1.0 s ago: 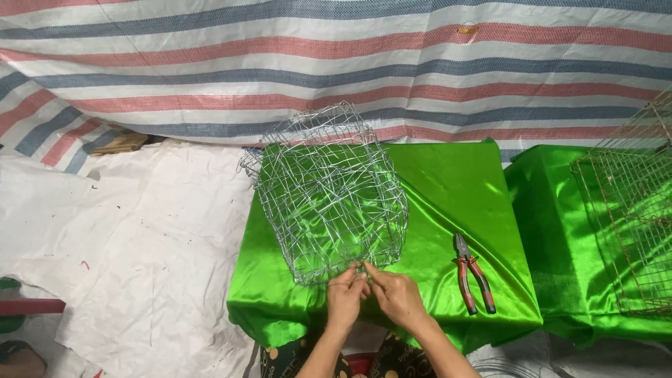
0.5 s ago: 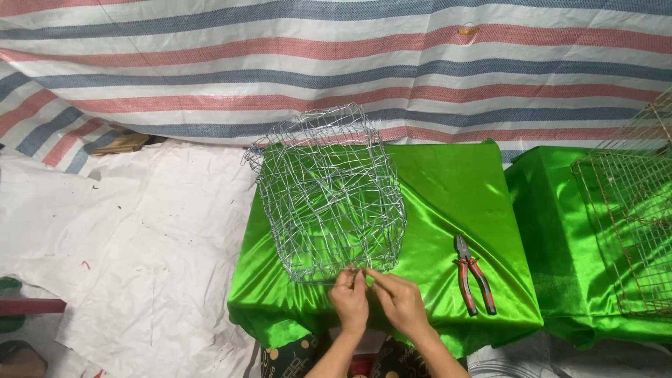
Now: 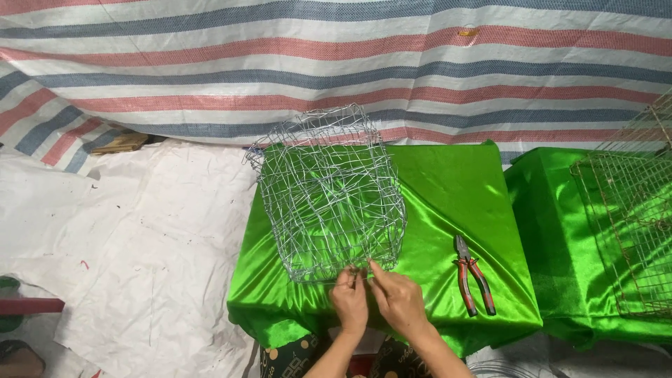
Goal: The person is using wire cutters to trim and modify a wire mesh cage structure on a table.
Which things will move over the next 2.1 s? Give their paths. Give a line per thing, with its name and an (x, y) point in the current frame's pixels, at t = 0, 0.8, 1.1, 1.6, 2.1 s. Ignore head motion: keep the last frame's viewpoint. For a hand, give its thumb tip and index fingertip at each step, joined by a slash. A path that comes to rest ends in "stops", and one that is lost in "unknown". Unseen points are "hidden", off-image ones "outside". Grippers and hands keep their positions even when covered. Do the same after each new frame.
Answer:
left hand: (363, 271)/(363, 268) (378, 249)/(346, 236) (368, 237)/(350, 228) (371, 238)/(353, 222) (375, 233)/(347, 226)
right hand: (372, 280)/(370, 261) (360, 269)/(374, 262) (353, 270)/(371, 252) (354, 262)/(367, 253) (383, 255)/(388, 246)

